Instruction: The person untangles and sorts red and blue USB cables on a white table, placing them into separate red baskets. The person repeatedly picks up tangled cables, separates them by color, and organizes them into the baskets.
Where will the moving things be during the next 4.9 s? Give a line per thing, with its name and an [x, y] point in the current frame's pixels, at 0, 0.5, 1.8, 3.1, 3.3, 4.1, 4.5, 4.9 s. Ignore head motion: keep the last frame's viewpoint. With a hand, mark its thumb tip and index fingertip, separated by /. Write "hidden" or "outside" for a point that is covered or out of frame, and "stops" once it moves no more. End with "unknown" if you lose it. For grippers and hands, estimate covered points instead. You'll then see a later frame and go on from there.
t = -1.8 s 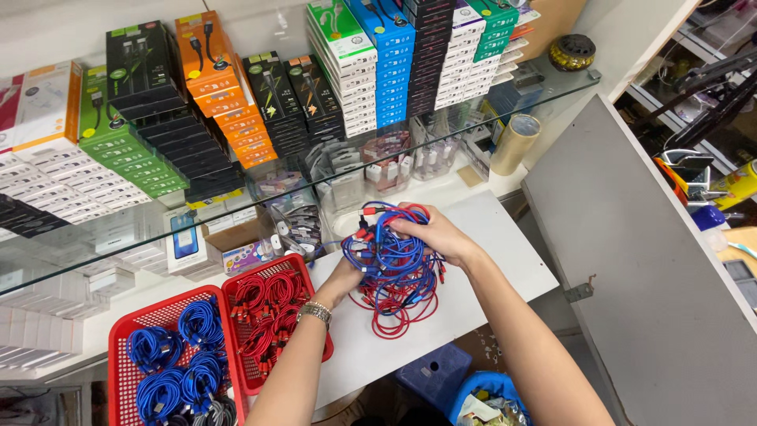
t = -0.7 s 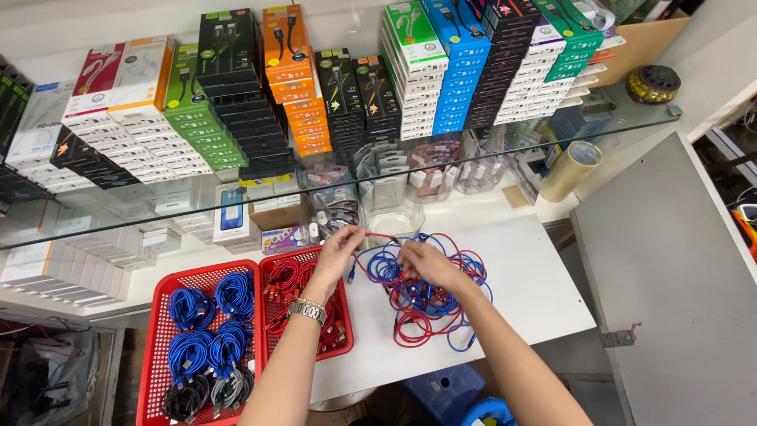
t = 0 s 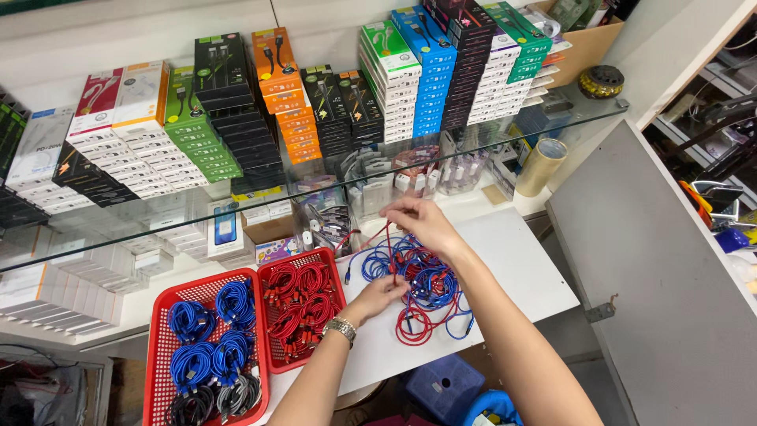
tangled bunch of red and blue cables: [420, 284] [426, 281] [405, 289] stops
red USB cable: [389, 246] [396, 210] [401, 233] [376, 236] [373, 191] [399, 245] [394, 250] [396, 234]
left hand: [399, 287]/[403, 283] [375, 217]/[384, 222] [401, 253]/[400, 247] [309, 243]/[319, 244] [335, 240]/[345, 245] [389, 249]/[392, 258] [382, 251]/[387, 259] [377, 249]/[381, 267]
right hand: [391, 213]/[386, 210] [391, 273]/[393, 251] [401, 240]/[395, 242] [438, 229]/[433, 236] [427, 221]/[422, 231] [407, 253]/[403, 254] [406, 251]/[404, 252] [414, 237]/[412, 237]

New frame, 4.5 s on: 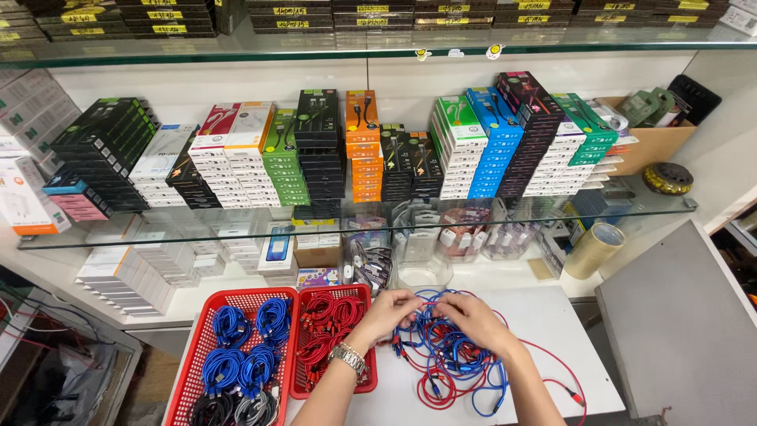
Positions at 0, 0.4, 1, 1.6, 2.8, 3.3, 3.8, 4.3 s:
red USB cable: [431, 303] [435, 288] [419, 266] [398, 288] [398, 274] [422, 271] [392, 264] [408, 264]
left hand: [418, 301]/[421, 311] [414, 299]/[415, 317] [380, 271]/[396, 279] [392, 272]/[404, 271] [398, 261]/[410, 263] [415, 261]/[423, 277] [408, 272]/[401, 272] [396, 244]/[397, 260]
right hand: [442, 306]/[440, 307] [452, 294]/[449, 294] [457, 283]/[460, 266] [407, 304]/[403, 308] [405, 319]/[396, 323] [440, 266]/[433, 267] [429, 284]/[427, 281] [440, 273]/[433, 276]

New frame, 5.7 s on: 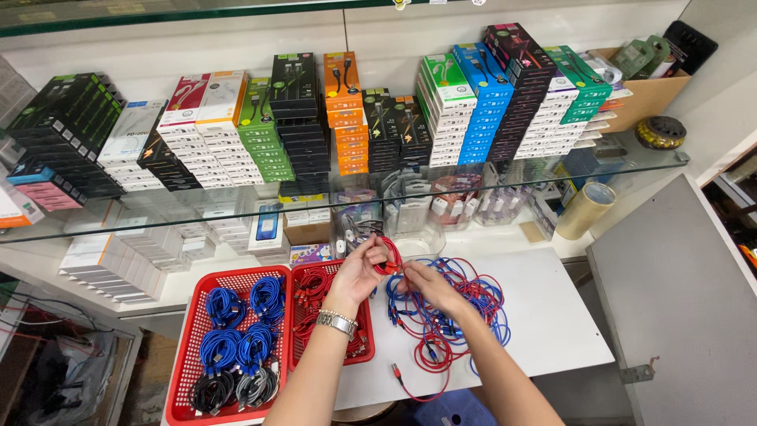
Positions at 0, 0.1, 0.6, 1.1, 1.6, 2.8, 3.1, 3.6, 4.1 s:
red USB cable: [388, 257] [382, 257] [379, 278] [350, 250] [351, 286] [368, 280] [378, 278] [358, 291] [297, 291]
left hand: [371, 233]/[376, 241] [365, 237]/[373, 242] [384, 265]/[390, 289] [357, 228]/[370, 234] [371, 270]/[369, 294] [380, 270]/[387, 279] [387, 290]/[388, 269] [373, 300]/[375, 284] [308, 299]/[303, 290]
right hand: [405, 268]/[396, 272] [390, 279]/[382, 286] [423, 246]/[414, 257] [369, 294]/[362, 299] [409, 253]/[401, 248] [372, 285]/[375, 269] [388, 277]/[387, 272] [377, 288]/[379, 287] [329, 290]/[331, 284]

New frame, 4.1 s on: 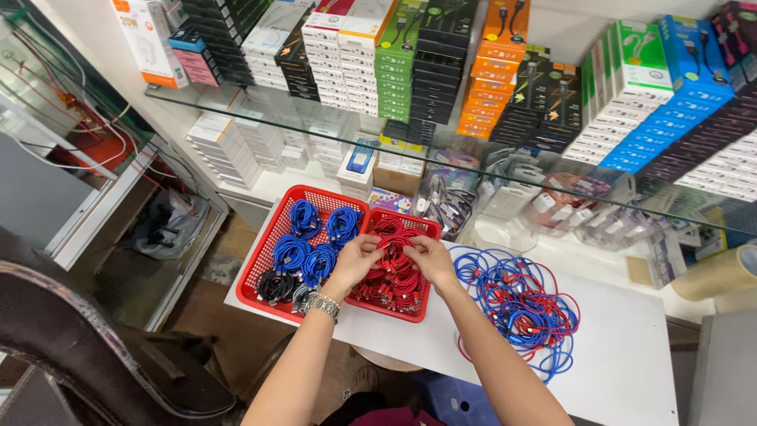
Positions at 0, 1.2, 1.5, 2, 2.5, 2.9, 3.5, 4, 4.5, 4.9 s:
red USB cable: [394, 251] [424, 266] [424, 266] [424, 266] [367, 242] [360, 230] [390, 219] [437, 228] [453, 215] [448, 220]
left hand: [384, 250]/[381, 238] [481, 276]/[480, 271] [523, 302]/[523, 298] [402, 237]/[400, 238] [358, 256]/[356, 245] [358, 257]/[357, 236] [388, 234]/[392, 237] [415, 216]/[419, 223] [423, 208]/[441, 217] [418, 211]/[442, 217]
right hand: [405, 249]/[409, 243] [490, 273]/[490, 264] [531, 302]/[533, 295] [434, 264]/[436, 256] [387, 245]/[391, 236] [378, 256]/[388, 247] [400, 237]/[402, 237] [460, 237]/[463, 237] [423, 269]/[416, 250] [435, 250]/[429, 236]

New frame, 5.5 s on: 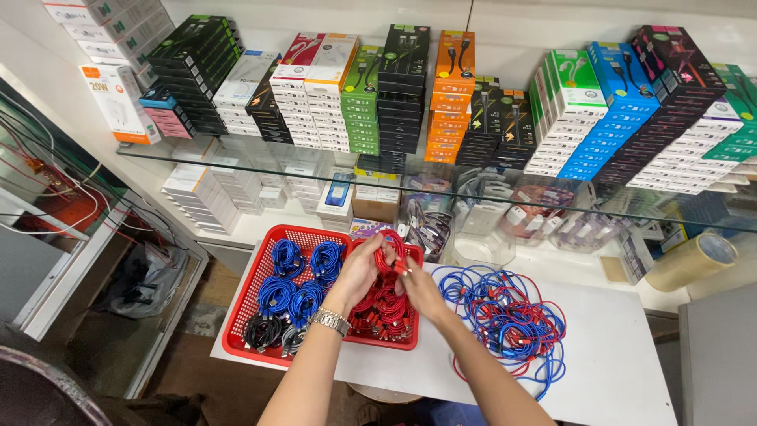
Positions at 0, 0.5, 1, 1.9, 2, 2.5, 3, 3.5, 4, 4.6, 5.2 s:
red USB cable: [389, 252] [399, 261] [405, 262] [381, 260] [375, 260] [356, 283] [360, 271] [364, 289] stops
blue USB cable: hidden hidden hidden hidden hidden hidden hidden hidden [476, 305] [494, 283] [493, 258]
left hand: [380, 233]/[388, 244] [387, 252]/[381, 242] [399, 264]/[395, 248] [384, 256]/[392, 253] [372, 253]/[377, 251] [347, 288]/[342, 279] [360, 280]/[351, 266] [454, 288]/[454, 285] [476, 305]/[476, 306] [499, 261]/[507, 273] [441, 247]/[448, 265]
right hand: [399, 267]/[397, 264] [398, 263]/[400, 257] [414, 266]/[416, 257] [389, 260]/[394, 235] [392, 256]/[384, 243] [365, 276]/[364, 264] [369, 275]/[371, 263] [474, 294]/[477, 282] [503, 331]/[516, 339] [500, 294]/[489, 284] [531, 254]/[519, 256]

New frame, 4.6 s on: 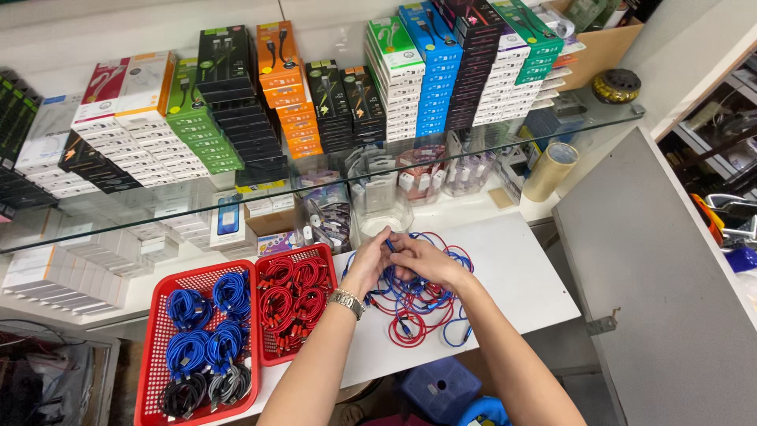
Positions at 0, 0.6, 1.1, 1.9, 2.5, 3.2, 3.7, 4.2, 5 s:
blue USB cable: [389, 247] [381, 226] [361, 222] [316, 230] [344, 240] [339, 244] [384, 234] [381, 243] [346, 232]
left hand: [387, 226]/[398, 234] [338, 234]/[353, 247] [379, 252]/[372, 238] [347, 234]/[351, 242] [307, 232]/[327, 235] [295, 225]/[315, 224] [361, 224]/[379, 231] [374, 246]/[385, 249] [330, 205]/[344, 204]
right hand: [395, 255]/[385, 250] [403, 211]/[397, 216] [369, 203]/[353, 208] [391, 232]/[385, 245] [427, 233]/[423, 239] [478, 216]/[471, 225] [404, 246]/[403, 226] [400, 253]/[394, 224] [394, 272]/[398, 273]

